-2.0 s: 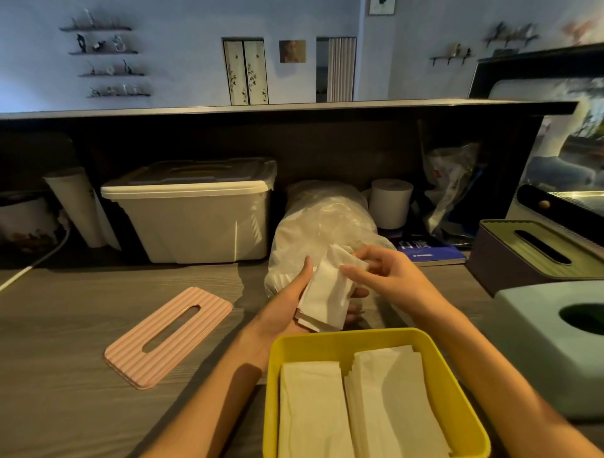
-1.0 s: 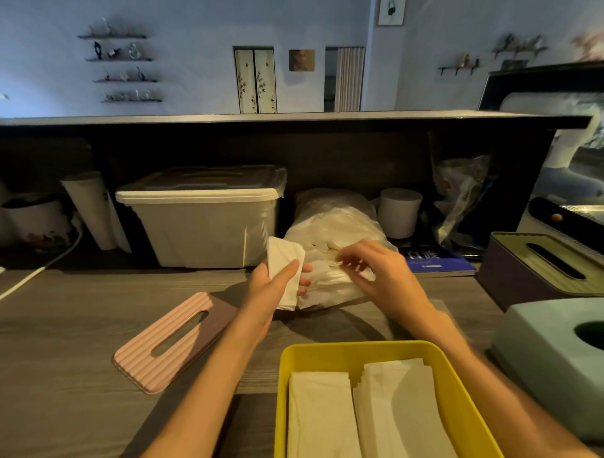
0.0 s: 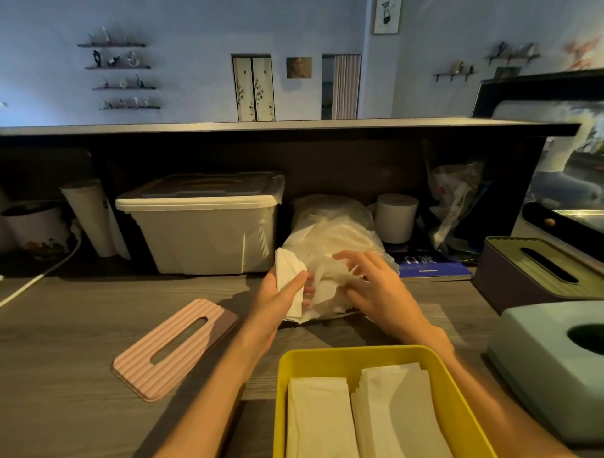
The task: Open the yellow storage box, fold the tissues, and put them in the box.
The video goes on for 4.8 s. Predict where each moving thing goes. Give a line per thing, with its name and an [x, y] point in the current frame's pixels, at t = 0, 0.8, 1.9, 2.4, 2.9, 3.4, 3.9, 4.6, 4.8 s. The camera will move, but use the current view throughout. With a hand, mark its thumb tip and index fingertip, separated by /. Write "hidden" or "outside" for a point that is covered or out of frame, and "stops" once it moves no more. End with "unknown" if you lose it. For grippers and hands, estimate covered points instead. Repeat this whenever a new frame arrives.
stack of white tissues: [290, 281] [279, 275] [312, 302] [320, 312] [320, 312] [294, 291] [287, 294] [320, 305] [323, 308]
white tissue: [332, 286] [327, 279] [352, 278] [325, 305] [326, 303] hidden hidden hidden hidden
white tissue: hidden hidden hidden hidden hidden [341, 300] [336, 292] [329, 281] [330, 284]
left hand: [306, 271]/[303, 262] [289, 263]/[286, 259] [324, 282]/[326, 271] [308, 266]/[342, 281] [312, 263]/[353, 285] [313, 272]/[317, 276] [307, 273]/[297, 277] [310, 270]/[326, 284] [307, 259]/[341, 277]
right hand: [344, 287]/[333, 257] [335, 263]/[332, 252] [353, 258]/[352, 252] [327, 295]/[331, 277] [335, 286]/[339, 274] [342, 288]/[346, 273] [342, 279]/[334, 262] [342, 262]/[336, 262] [345, 267]/[344, 261]

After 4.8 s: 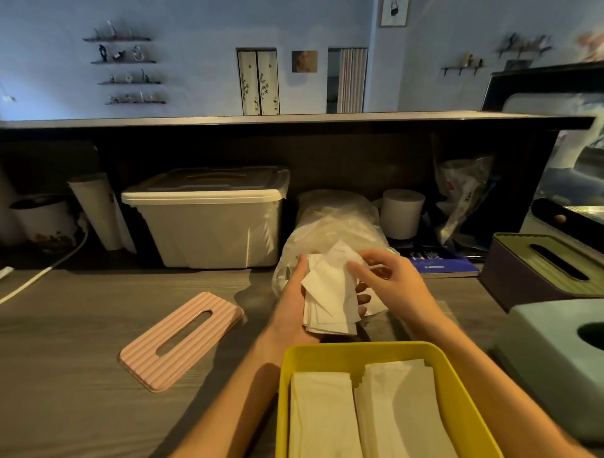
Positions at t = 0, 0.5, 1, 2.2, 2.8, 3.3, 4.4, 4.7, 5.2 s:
stack of white tissues: [327, 302] [326, 308] [318, 299] [345, 309] [348, 312] [345, 306] [325, 416] [328, 407] [332, 420]
left hand: [312, 253]/[346, 272] [308, 260]/[346, 281] [334, 285]/[349, 292] [332, 276]/[333, 281] [332, 276]/[333, 281] [332, 310]/[330, 284] [327, 442]/[327, 396] [329, 433]/[331, 391] [312, 290]/[313, 289]
right hand: [350, 262]/[349, 256] [353, 263]/[344, 257] [360, 287]/[346, 315] [357, 321]/[351, 268] [359, 322]/[350, 273] [364, 319]/[362, 289] [331, 403]/[338, 414] [325, 427]/[347, 408] [359, 287]/[355, 284]

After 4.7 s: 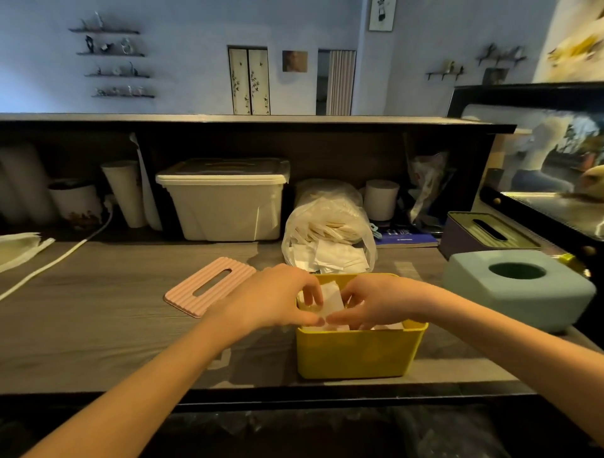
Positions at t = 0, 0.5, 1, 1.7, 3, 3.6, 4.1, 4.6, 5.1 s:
left hand: [326, 318]/[327, 300] [313, 242]/[313, 242] [310, 236]/[314, 240] [303, 234]/[310, 231] [332, 227]/[347, 235] [316, 227]/[337, 238] [337, 240]/[339, 241] [339, 241]/[340, 240] [338, 255]/[339, 249]
right hand: [323, 318]/[337, 316] [346, 241]/[343, 240] [321, 274]/[318, 240] [345, 229]/[341, 231] [350, 220]/[360, 198] [341, 231]/[345, 210] [347, 236]/[352, 207] [350, 225]/[359, 199] [337, 237]/[334, 214]

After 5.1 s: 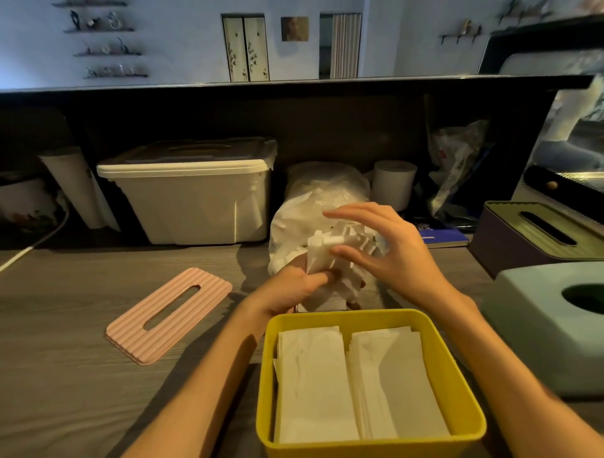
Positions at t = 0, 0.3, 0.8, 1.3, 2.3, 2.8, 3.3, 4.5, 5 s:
bunch of white tissues: [332, 269] [328, 265] [328, 272] [331, 270] [335, 256] [337, 270] [337, 266] [330, 273] [339, 277]
left hand: [336, 270]/[339, 261] [336, 254]/[340, 252] [312, 231]/[351, 241] [341, 264]/[347, 250] [324, 249]/[349, 257] [315, 231]/[339, 244] [308, 235]/[319, 237] [324, 233]/[353, 255] [330, 288]/[328, 262]
right hand: [333, 250]/[330, 216] [351, 229]/[349, 218] [332, 245]/[334, 237] [341, 240]/[338, 225] [375, 206]/[360, 201] [338, 251]/[336, 226] [350, 251]/[357, 247] [333, 268]/[333, 225] [354, 286]/[356, 233]

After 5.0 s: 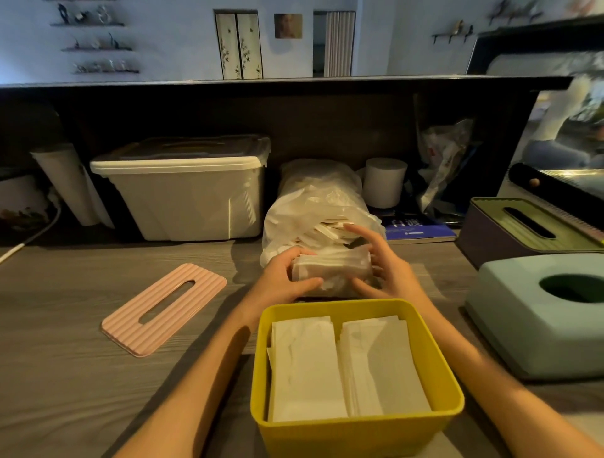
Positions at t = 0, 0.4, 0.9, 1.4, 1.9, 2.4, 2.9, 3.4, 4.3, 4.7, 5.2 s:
bunch of white tissues: [331, 270] [327, 278] [326, 274] [324, 273] [324, 275] [327, 273] [354, 246] [364, 279] [352, 286] [362, 300] [381, 327]
left hand: [322, 281]/[320, 257] [321, 248]/[318, 255] [313, 242]/[314, 250] [310, 243]/[308, 253] [323, 244]/[314, 249] [317, 275]/[314, 257] [363, 225]/[352, 243] [423, 281]/[426, 263] [346, 224]/[397, 264] [401, 284]/[403, 286] [379, 345]/[342, 309]
right hand: [345, 279]/[347, 228] [337, 282]/[334, 254] [334, 284]/[332, 248] [331, 288]/[322, 244] [328, 282]/[323, 247] [348, 278]/[345, 252] [385, 226]/[374, 205] [385, 213]/[372, 213] [367, 227]/[359, 225] [383, 264]/[373, 247] [394, 285]/[391, 281]

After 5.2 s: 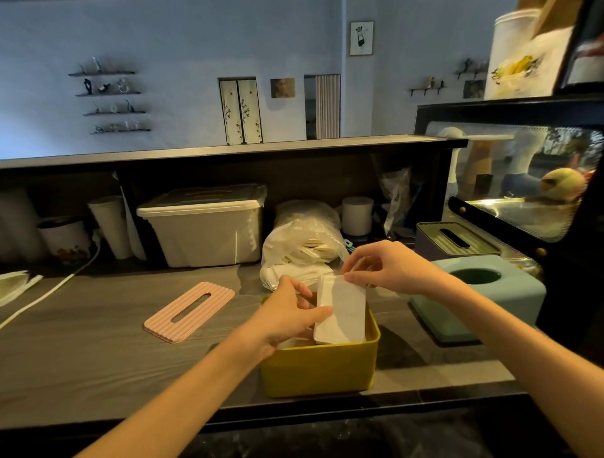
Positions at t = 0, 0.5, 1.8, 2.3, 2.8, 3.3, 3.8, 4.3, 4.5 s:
bunch of white tissues: [341, 309] [343, 323] [347, 334] stops
bunch of white tissues: [294, 274] [294, 274] [300, 270] [303, 260] [307, 268] [309, 271] [307, 271] [306, 269] [302, 272]
left hand: [332, 310]/[312, 293] [338, 339]/[321, 316] [285, 262]/[286, 260] [283, 258]/[288, 252] [292, 247]/[313, 259] [298, 246]/[318, 261] [299, 263]/[308, 268] [288, 248]/[310, 261] [284, 241]/[310, 263]
right hand: [343, 276]/[342, 274] [345, 303]/[341, 297] [319, 273]/[313, 264] [325, 246]/[326, 236] [315, 250]/[314, 240] [322, 242]/[318, 236] [317, 250]/[316, 242] [321, 252]/[316, 249] [310, 257]/[307, 249]

